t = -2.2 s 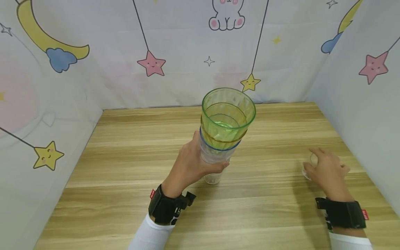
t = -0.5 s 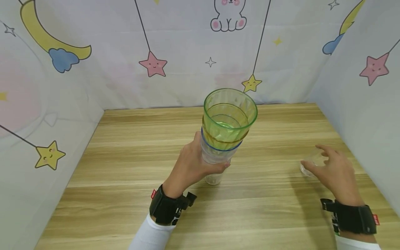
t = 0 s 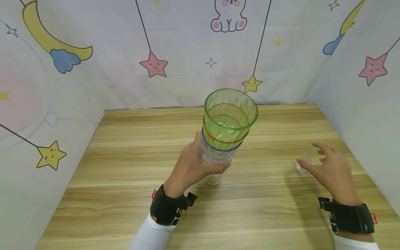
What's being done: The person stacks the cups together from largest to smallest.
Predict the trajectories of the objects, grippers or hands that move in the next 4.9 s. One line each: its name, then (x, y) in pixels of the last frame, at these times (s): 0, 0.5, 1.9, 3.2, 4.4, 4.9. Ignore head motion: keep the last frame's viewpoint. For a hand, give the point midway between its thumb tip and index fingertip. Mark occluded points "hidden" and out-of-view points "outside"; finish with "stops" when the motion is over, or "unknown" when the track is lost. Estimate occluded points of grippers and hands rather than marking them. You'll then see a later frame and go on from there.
small clear plastic cup: (309, 162) (302, 158) (293, 145) (294, 137) (299, 133) (300, 129)
right hand: (299, 151) (292, 147) (285, 136) (286, 128) (292, 123) (294, 119)

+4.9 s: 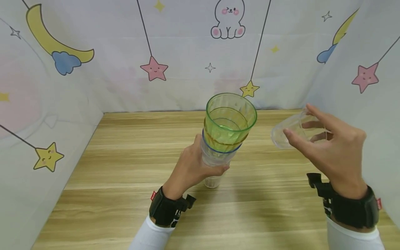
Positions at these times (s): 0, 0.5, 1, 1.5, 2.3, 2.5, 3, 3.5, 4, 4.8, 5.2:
small clear plastic cup: (297, 131) (299, 126) (300, 123) (299, 116) (294, 105) (294, 103) (289, 98) (291, 91) (284, 87) (269, 84) (244, 100)
right hand: (291, 121) (293, 117) (294, 112) (292, 106) (286, 94) (286, 91) (278, 88) (281, 80) (274, 76) (256, 77) (225, 96)

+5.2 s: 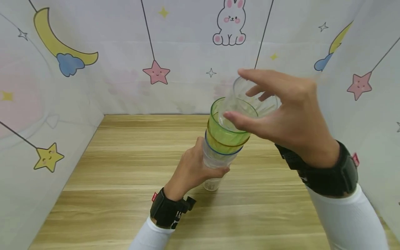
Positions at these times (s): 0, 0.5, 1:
small clear plastic cup: (248, 103) (232, 119) (230, 123)
right hand: (230, 98) (215, 110) (228, 114)

